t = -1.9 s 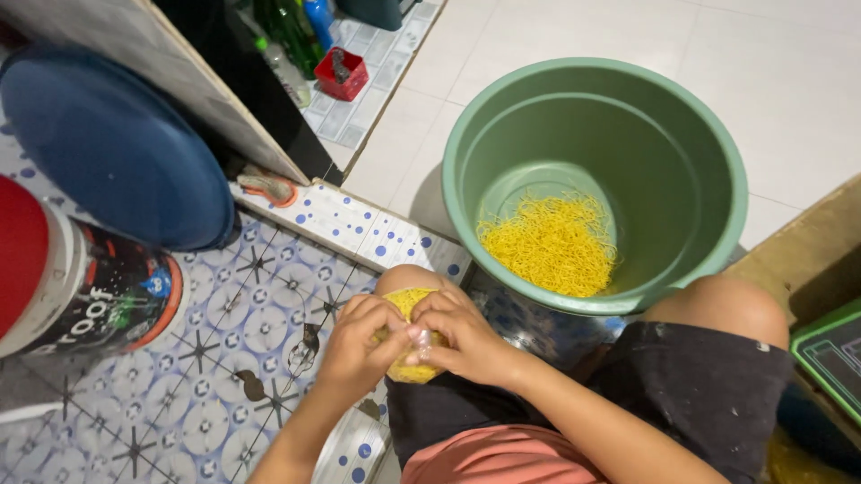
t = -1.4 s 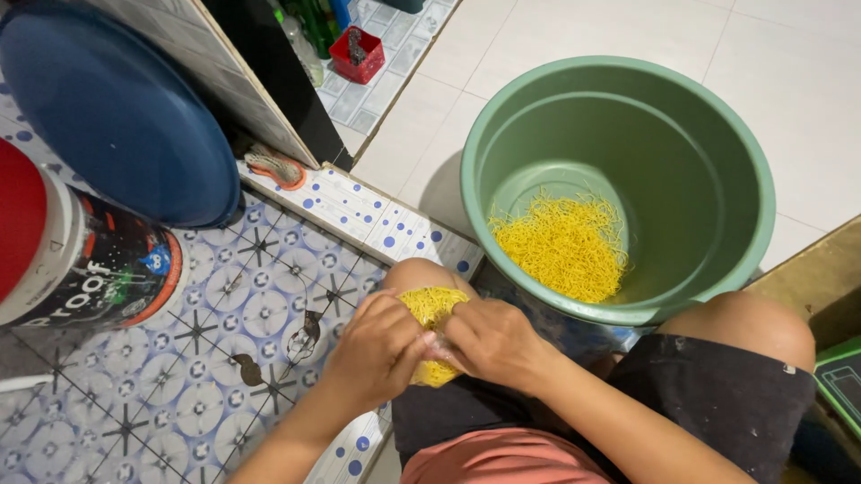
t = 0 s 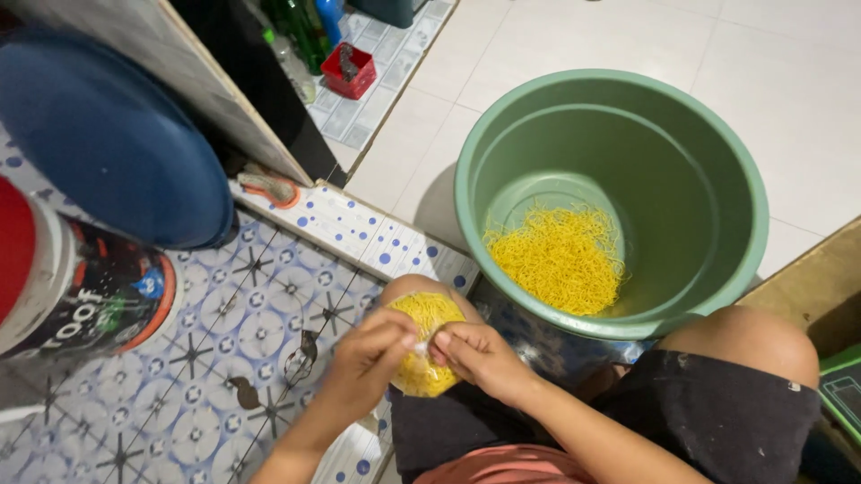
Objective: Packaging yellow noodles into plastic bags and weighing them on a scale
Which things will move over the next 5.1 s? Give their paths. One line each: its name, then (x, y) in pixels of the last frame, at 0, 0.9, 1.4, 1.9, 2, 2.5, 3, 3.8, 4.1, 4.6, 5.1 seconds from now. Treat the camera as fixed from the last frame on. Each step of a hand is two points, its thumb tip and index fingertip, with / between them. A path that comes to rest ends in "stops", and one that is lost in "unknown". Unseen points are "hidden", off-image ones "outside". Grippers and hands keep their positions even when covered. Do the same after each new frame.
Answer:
filled bag of yellow noodles: (425, 346) (437, 333) (441, 332) (435, 335) (436, 335) (440, 353) (431, 357) (433, 348) (434, 346) (431, 344) (435, 336)
left hand: (413, 340)/(416, 359) (428, 319)/(401, 341) (446, 315)/(433, 306) (433, 327)/(440, 322) (435, 329)/(445, 325) (446, 359)/(450, 359) (429, 357)/(428, 363) (437, 355)/(435, 358) (442, 355)/(440, 350) (435, 343)/(435, 343) (431, 335)/(435, 338)
right hand: (439, 335)/(441, 363) (471, 321)/(477, 346) (464, 313)/(468, 341) (463, 316)/(466, 342) (464, 315)/(465, 341) (453, 323)/(466, 344) (415, 353)/(433, 347) (447, 335)/(444, 339) (439, 328)/(439, 335) (434, 349)/(435, 336) (445, 335)/(447, 331)

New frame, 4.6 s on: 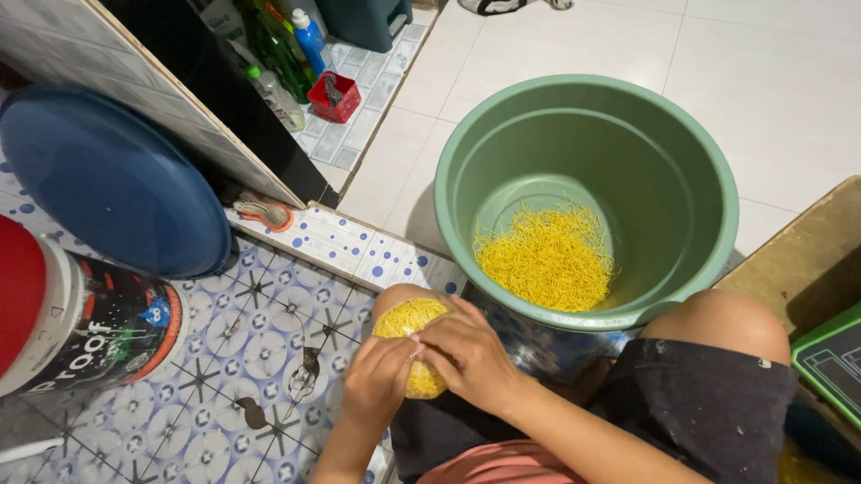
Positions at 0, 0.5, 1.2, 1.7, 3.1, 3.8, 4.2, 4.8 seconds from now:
filled bag of yellow noodles: (413, 347) (416, 339) (416, 343) (416, 342) (405, 322) (725, 407) outside outside
left hand: (418, 347)/(417, 346) (414, 339)/(419, 342) (416, 335)/(413, 346) (412, 319)/(409, 334) (411, 352)/(374, 305) (481, 338)/(493, 306) (482, 327)/(492, 307) (517, 342)/(525, 322)
right hand: (415, 352)/(415, 339) (424, 337)/(427, 334) (407, 354)/(422, 344) (418, 342)/(430, 341) (421, 349)/(429, 282) (823, 434)/(770, 360) outside outside

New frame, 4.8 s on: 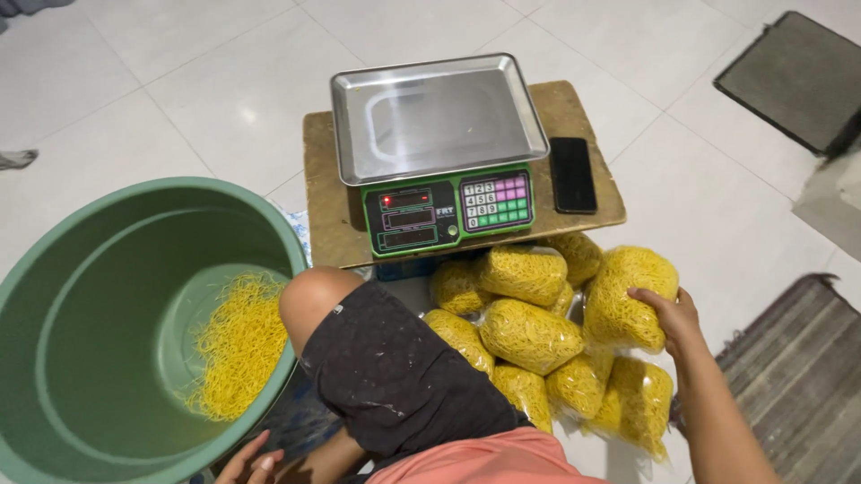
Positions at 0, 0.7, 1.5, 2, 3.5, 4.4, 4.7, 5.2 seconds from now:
filled bag of yellow noodles: (630, 301) (602, 291) (561, 324) stops
stack of clear plastic bags: (299, 419) (314, 408) (313, 403) (283, 432) (279, 442) (271, 445) (273, 437) (274, 436)
left hand: (271, 457)/(266, 430) (331, 427)/(300, 419) (286, 433)/(266, 441) (284, 453)/(280, 447) (274, 465)/(267, 463) (272, 466)/(264, 465) (273, 466)/(264, 464) (284, 464)/(269, 457)
right hand: (631, 290)/(657, 286) (576, 296)/(610, 275) (350, 386)/(335, 384) (306, 404)/(305, 398) (329, 423)/(323, 430) (322, 421)/(317, 426) (309, 430)/(315, 432) (297, 426)/(306, 424)

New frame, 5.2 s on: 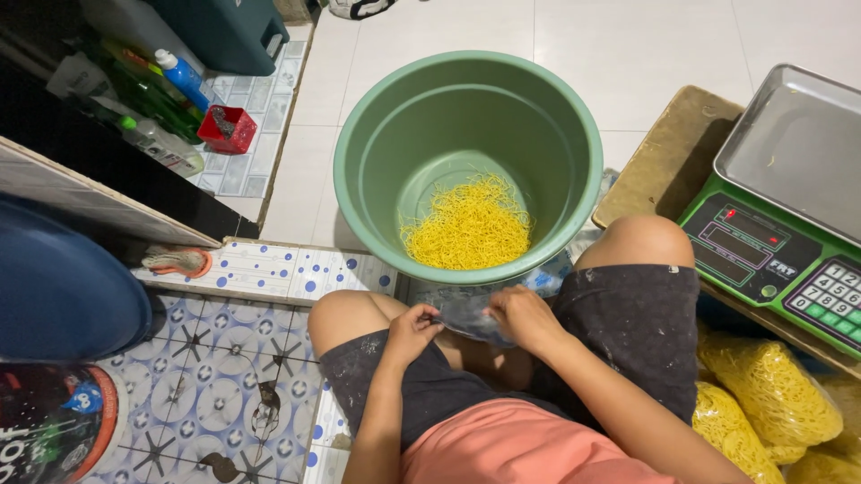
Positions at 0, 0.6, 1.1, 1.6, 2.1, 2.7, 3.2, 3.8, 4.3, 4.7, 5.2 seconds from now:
single clear plastic bag: (471, 312) (535, 244) (528, 155) (494, 258) (478, 278) (448, 273) (457, 264) (517, 257) (506, 219) (459, 191) (418, 170)
stack of clear plastic bags: (474, 302) (483, 315) (484, 337) (469, 324) stops
left hand: (442, 325)/(437, 311) (444, 329)/(439, 320) (438, 328)/(448, 324) (501, 350)/(481, 308) (430, 317)/(425, 295) (421, 293)/(412, 293) (449, 282)/(452, 265) (629, 332)/(594, 331) (554, 304)/(556, 306) (494, 239)/(497, 238) (440, 194)/(443, 187)
right hand: (489, 312)/(494, 316) (603, 202)/(596, 202) (592, 234)/(614, 207) (477, 318)/(491, 316) (531, 291)/(519, 273) (472, 329)/(468, 299) (527, 264)/(539, 237) (478, 231)/(492, 177) (451, 153)/(456, 141) (401, 171)/(430, 167) (399, 188)/(438, 145)

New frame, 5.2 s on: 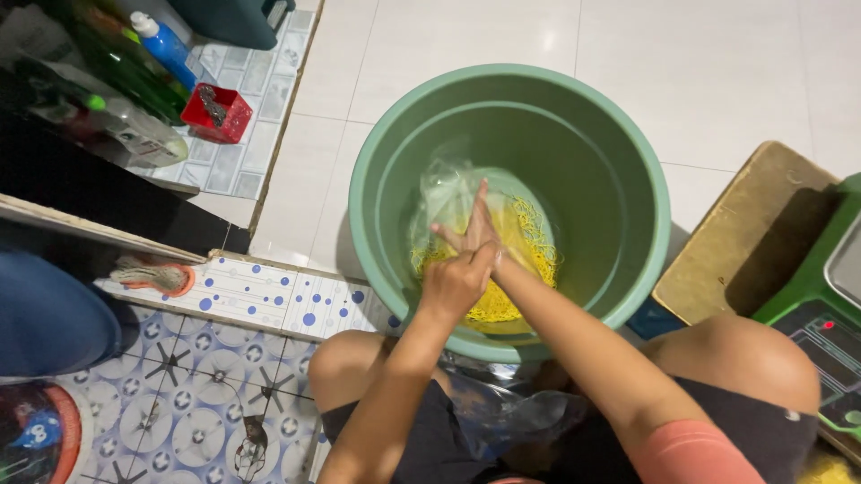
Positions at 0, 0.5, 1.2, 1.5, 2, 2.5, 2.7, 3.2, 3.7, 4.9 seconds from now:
single clear plastic bag: (455, 215) (426, 214) (422, 194) (422, 195) (424, 200) (425, 203) (427, 201) (428, 203) (430, 210) (447, 191)
bunch of loose yellow noodles: (498, 266) (498, 266) (482, 276) (474, 282) (478, 282) (496, 282) (494, 282) (502, 288) (514, 267) (523, 234)
left hand: (484, 256)/(488, 248) (399, 186)/(399, 183) (389, 172)/(392, 171) (390, 172)/(393, 170) (393, 177)/(394, 176) (395, 173)/(396, 173) (397, 173)/(397, 172) (398, 175)/(399, 174) (403, 176)/(404, 175) (504, 186)/(511, 169)
right hand: (427, 228)/(476, 178) (480, 181)/(465, 177) (478, 287)/(475, 251) (474, 306)/(466, 292) (439, 265)/(432, 246) (479, 296)/(482, 268) (507, 316)/(475, 257) (502, 311)/(477, 278) (523, 260)/(514, 246) (540, 233)/(514, 181)

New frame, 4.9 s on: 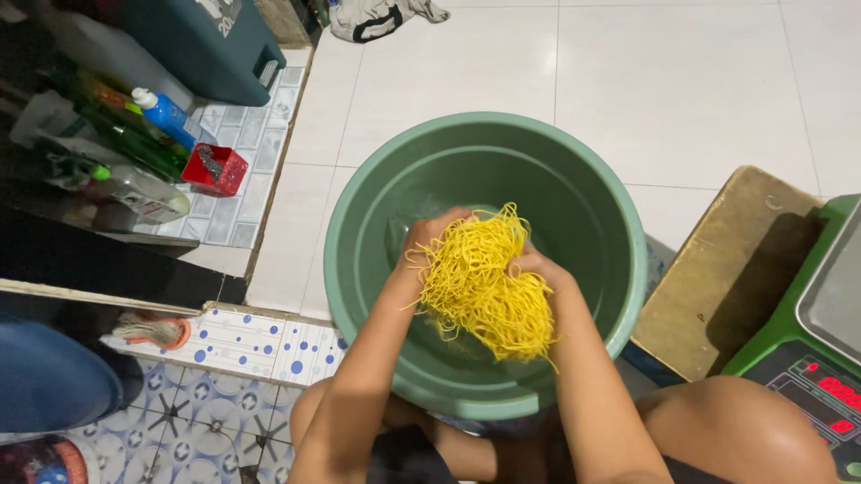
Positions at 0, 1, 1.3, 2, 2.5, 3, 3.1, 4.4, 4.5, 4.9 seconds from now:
single clear plastic bag: (410, 242) (446, 261) (450, 259) (421, 282) (440, 312) (443, 292) (446, 297) (449, 291) (453, 301) (441, 295)
bunch of loose yellow noodles: (484, 282) (460, 261) (464, 260) (430, 277) (442, 313) (449, 295) (451, 298) (447, 301) (451, 308) (436, 308)
left hand: (466, 234)/(472, 217) (435, 226)/(443, 219) (444, 236)/(455, 227) (475, 270)/(480, 271) (420, 251)/(426, 254) (409, 227)/(420, 226) (412, 229)/(421, 230) (423, 263)/(428, 262) (424, 262)/(429, 266) (418, 247)/(423, 249)
right hand: (499, 282)/(476, 229) (478, 258)/(466, 239) (463, 257)/(469, 244) (462, 260)/(459, 251) (465, 289)/(450, 281) (474, 305)/(475, 296) (482, 287)/(481, 283) (478, 284)/(475, 283) (485, 282)/(484, 284) (475, 274)/(475, 266)

